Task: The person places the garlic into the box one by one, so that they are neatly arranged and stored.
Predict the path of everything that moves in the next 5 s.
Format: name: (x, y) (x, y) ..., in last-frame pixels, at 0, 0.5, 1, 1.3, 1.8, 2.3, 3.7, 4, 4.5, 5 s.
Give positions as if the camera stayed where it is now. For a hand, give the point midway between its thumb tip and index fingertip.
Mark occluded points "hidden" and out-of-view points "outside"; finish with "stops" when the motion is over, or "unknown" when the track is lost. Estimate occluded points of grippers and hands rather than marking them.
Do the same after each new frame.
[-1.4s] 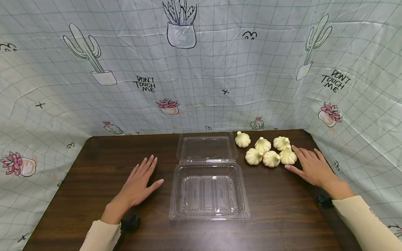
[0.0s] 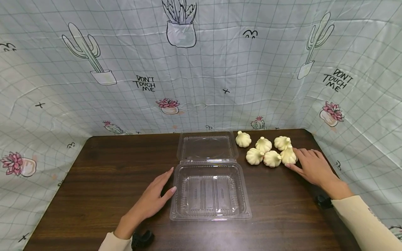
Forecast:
white garlic bulb: (288, 156) (289, 157) (290, 158) (290, 158) (294, 159) (298, 156) (246, 167) (235, 171) (220, 177) (210, 179)
right hand: (289, 157) (291, 158) (292, 160) (294, 162) (295, 161) (299, 157) (247, 166) (237, 170) (223, 176) (213, 178)

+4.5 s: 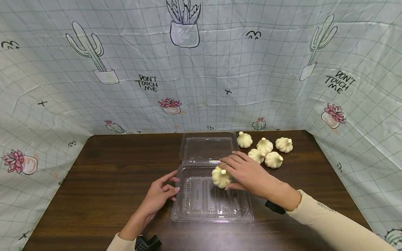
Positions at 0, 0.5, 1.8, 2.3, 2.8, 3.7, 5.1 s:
white garlic bulb: (221, 177) (211, 179) (196, 187) (194, 189) (193, 187) stops
right hand: (224, 176) (214, 178) (199, 185) (197, 186) (198, 183) (226, 166) (273, 159)

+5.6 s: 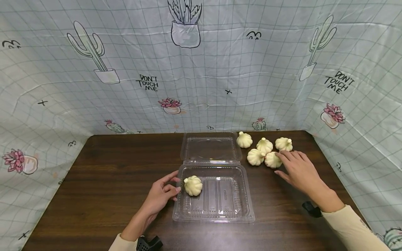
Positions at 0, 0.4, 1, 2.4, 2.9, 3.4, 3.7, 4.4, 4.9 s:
white garlic bulb: (273, 160) (273, 163) (272, 165) (266, 167) (252, 170) (235, 173) (226, 176) (216, 181) (213, 181)
right hand: (276, 162) (276, 165) (274, 166) (266, 167) (252, 169) (236, 173) (228, 177) (218, 181) (214, 180)

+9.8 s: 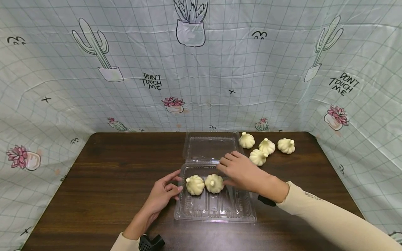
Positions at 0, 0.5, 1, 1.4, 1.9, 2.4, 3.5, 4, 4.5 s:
right hand: (223, 175) (242, 162) (265, 151) (277, 147) (284, 143) (289, 142) (287, 144) stops

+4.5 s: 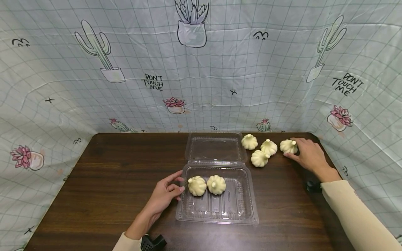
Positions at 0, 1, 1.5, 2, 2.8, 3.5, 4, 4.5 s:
white garlic bulb: (288, 146) (290, 149) (275, 155) (259, 163) (240, 179) (235, 183) stops
right hand: (288, 146) (288, 148) (274, 153) (259, 163) (241, 178) (236, 181) stops

